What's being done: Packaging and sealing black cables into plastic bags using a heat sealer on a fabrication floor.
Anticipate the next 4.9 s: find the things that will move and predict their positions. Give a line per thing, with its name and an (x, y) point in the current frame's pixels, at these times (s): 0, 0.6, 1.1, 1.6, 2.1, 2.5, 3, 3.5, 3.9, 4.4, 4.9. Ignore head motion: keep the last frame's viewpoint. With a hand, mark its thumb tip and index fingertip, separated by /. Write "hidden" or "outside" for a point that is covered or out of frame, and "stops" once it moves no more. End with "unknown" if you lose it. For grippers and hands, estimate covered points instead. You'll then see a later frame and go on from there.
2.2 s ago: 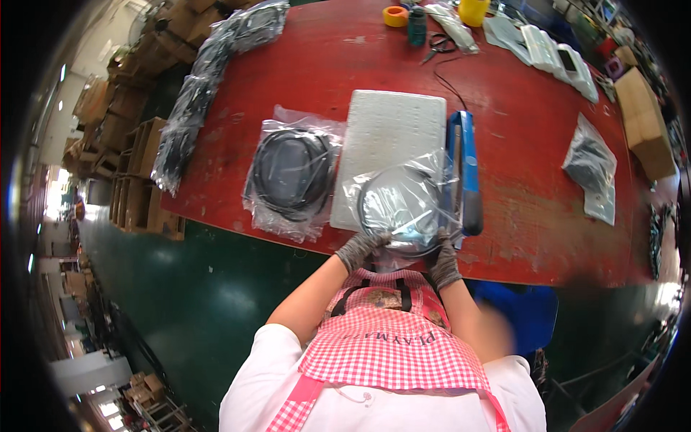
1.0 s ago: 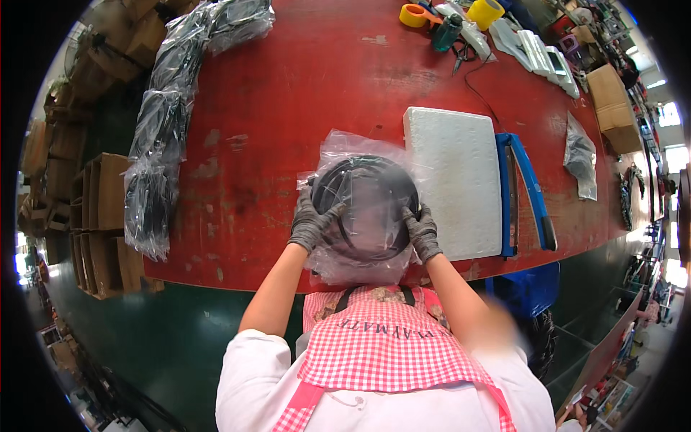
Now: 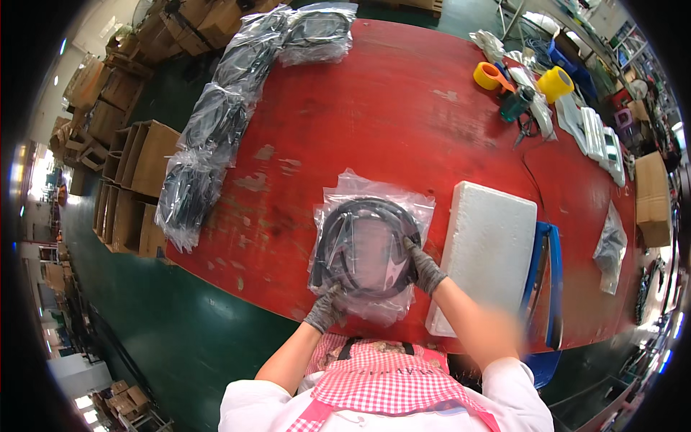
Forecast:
coiled black cable in clear bag: (367, 246) (302, 111) (297, 68) (300, 69) (300, 69) (300, 69) hidden hidden hidden hidden hidden
stack of bagged black cables: (366, 249) (297, 112) (291, 71) (295, 75) stops
blue plastic stool: (543, 367) (543, 367) (543, 367) (543, 367) (543, 367) (543, 367) (543, 367) (547, 367) (564, 368) (576, 366) (588, 351)
left hand: (336, 285)/(342, 278) (289, 156)/(287, 153) (285, 101)/(281, 103) (316, 251)/(319, 245) (340, 329)/(350, 318) (421, 377)/(432, 369) (509, 354)/(523, 340) (521, 340)/(529, 327) (519, 342)/(526, 327) (513, 343)/(518, 329) (529, 350)/(532, 333)
right hand: (406, 238)/(398, 246) (335, 100)/(343, 119) (327, 76)/(331, 86) (334, 256)/(338, 257) (373, 368)/(377, 366) (404, 422)/(402, 420) (481, 408)/(476, 407) (517, 398)/(513, 400) (553, 371)/(550, 371) (569, 347)/(571, 343) (577, 336)/(576, 335)

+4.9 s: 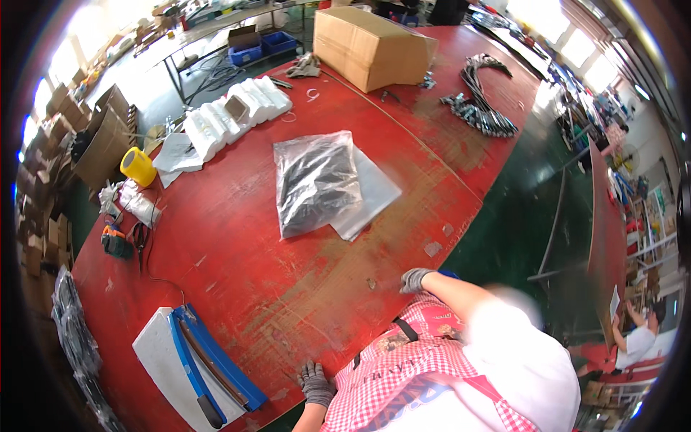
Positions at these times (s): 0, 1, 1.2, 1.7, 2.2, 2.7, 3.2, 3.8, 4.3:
cutting pliers: (389, 96) (389, 96) (388, 99) (467, 122) (507, 111) (502, 128) (478, 154) (500, 93) (484, 87)
bundle of black cables with metal clamps: (478, 97) (478, 97) (478, 97) (478, 97) (471, 108) (473, 107) (467, 120) (463, 109) (466, 106)
white zip tie: hidden hidden hidden hidden (487, 58) (491, 62) (492, 80) (474, 89) (474, 89)
left hand: (333, 376)/(318, 360) (400, 274)/(373, 253) (401, 272)/(371, 255) (404, 263)/(378, 242) (466, 122)/(466, 114) (478, 110)/(461, 106) (454, 141)/(439, 126) (468, 130)/(458, 114) (469, 131)/(461, 115)
right hand: (402, 290)/(406, 283) (393, 102)/(394, 100) (397, 110)/(397, 108) (473, 130)/(473, 129) (507, 118)/(506, 125) (497, 137)/(494, 139) (475, 163)/(472, 161) (493, 100)/(493, 103) (478, 96)/(481, 97)

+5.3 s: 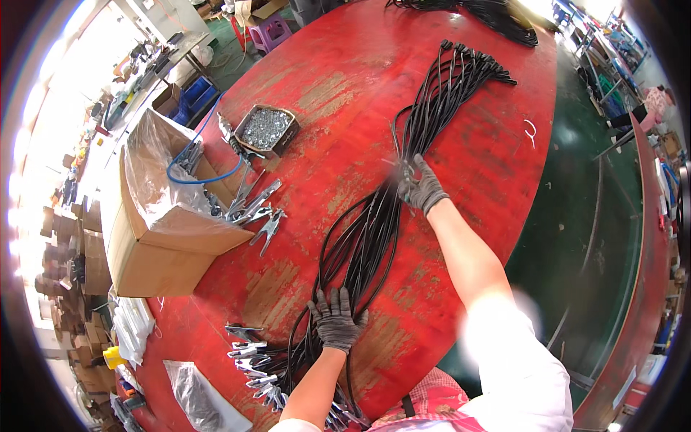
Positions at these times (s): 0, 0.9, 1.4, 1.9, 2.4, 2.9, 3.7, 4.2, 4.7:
cutting pliers: (406, 173) (399, 179) (410, 175) (416, 175) (413, 176) (350, 335) outside (254, 417) (204, 362)
bundle of black cables with metal clamps: (369, 232) (373, 230) (374, 224) (370, 230) (372, 227) (331, 294) stops
white zip tie: (399, 163) (399, 163) (399, 163) (399, 163) (401, 162) (366, 348) hidden hidden hidden
left hand: (365, 311)/(343, 288) (391, 184)/(375, 176) (414, 201)/(410, 186) (367, 287)/(340, 266) (373, 282)/(346, 262) (378, 346)/(372, 324) (177, 387)/(177, 391) (153, 376)/(152, 373) outside
right hand: (420, 153)/(409, 170) (404, 177)/(403, 188) (404, 171)/(399, 185) (409, 179)/(409, 189) (420, 181)/(422, 180) (368, 332)/(370, 330) outside/(264, 425) (272, 418)/(274, 409) (219, 367)/(219, 348)

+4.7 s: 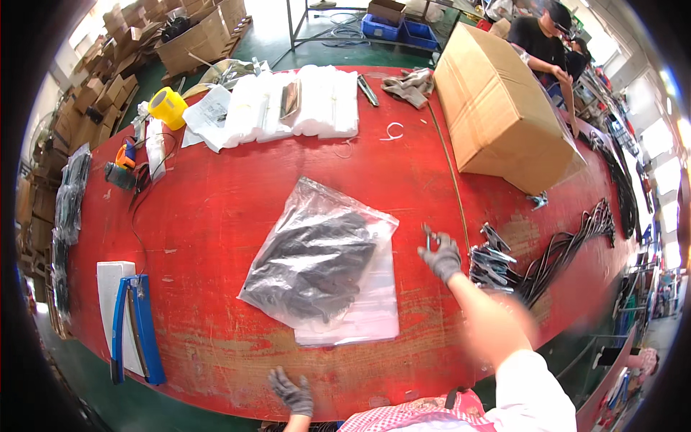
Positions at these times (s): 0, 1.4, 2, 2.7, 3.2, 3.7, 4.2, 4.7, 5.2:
white zip tie: (393, 132) (397, 133) (401, 232) (378, 285) (280, 202) hidden hidden hidden hidden
thin white zip tie: (343, 149) (349, 151) (327, 222) (375, 288) (285, 210) hidden hidden hidden hidden
left hand: (301, 378)/(277, 368) (339, 161)/(336, 155) (321, 224)/(320, 224) (370, 299)/(378, 281) (294, 207)/(295, 211) (277, 238)/(272, 225) (297, 394)/(286, 388) (296, 395)/(283, 388) (298, 390)/(292, 387)
right hand: (421, 252)/(440, 237) (389, 152)/(394, 138) (407, 231)/(409, 234) (388, 280)/(386, 281) (387, 275)/(382, 268) (409, 340)/(406, 334) (400, 404)/(393, 391) (395, 407)/(388, 389) (410, 393)/(411, 377)

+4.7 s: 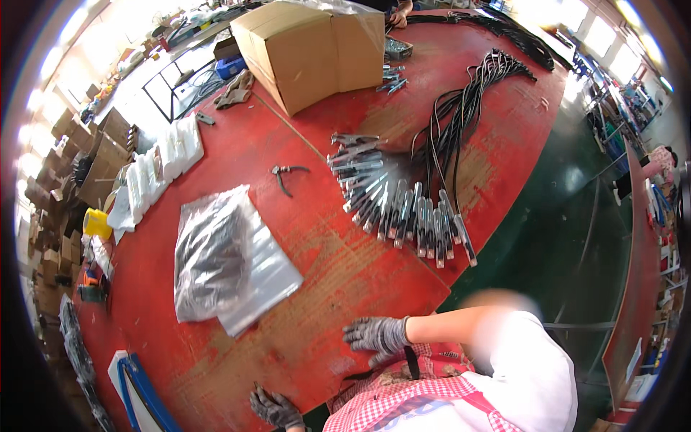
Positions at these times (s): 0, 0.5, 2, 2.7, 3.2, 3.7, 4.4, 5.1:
black cable with metal clamp: (457, 211) (457, 211) (457, 211) (457, 211) (474, 188) (350, 304) (262, 364) (210, 352)
left hand: (275, 398)/(258, 396) (269, 391)/(261, 390) (312, 393)/(301, 382) (301, 379)/(292, 371) (293, 377)/(288, 372) (355, 307)/(354, 305) (173, 382)/(181, 386) (153, 355)/(169, 375)
right hand: (372, 363)/(350, 348) (389, 340)/(363, 321) (398, 342)/(402, 345) (436, 307)/(441, 308) (464, 227)/(466, 220) (326, 379)/(325, 368) (313, 338)/(320, 324) (379, 206)/(383, 200)

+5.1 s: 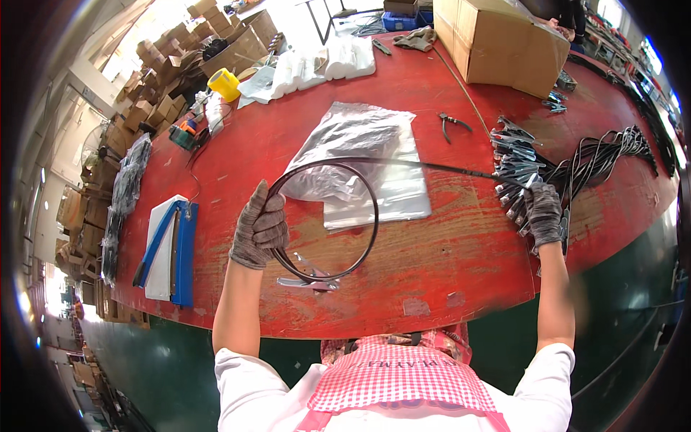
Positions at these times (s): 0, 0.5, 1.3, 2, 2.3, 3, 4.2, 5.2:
black cable with metal clamp: (326, 216) (382, 276) (377, 297) (383, 296) (384, 299) (379, 301) (379, 301) hidden
clear plastic bag: (380, 197) (380, 197) (380, 197) (380, 197) (380, 197) (373, 204) (392, 275) (206, 211)
left hand: (261, 183)/(268, 209) (400, 333)/(405, 304) (357, 343)/(350, 326) (384, 301)/(369, 273) (383, 275)/(371, 256) (369, 223)/(374, 229) (341, 310)/(345, 299) (178, 231)/(177, 226)
right hand: (530, 190)/(534, 188) (371, 307)/(370, 315) (412, 266)/(409, 253) (407, 269)/(404, 258) (396, 225)/(398, 220) (374, 201)/(379, 200) (437, 318)/(418, 307) (251, 182)/(246, 182)

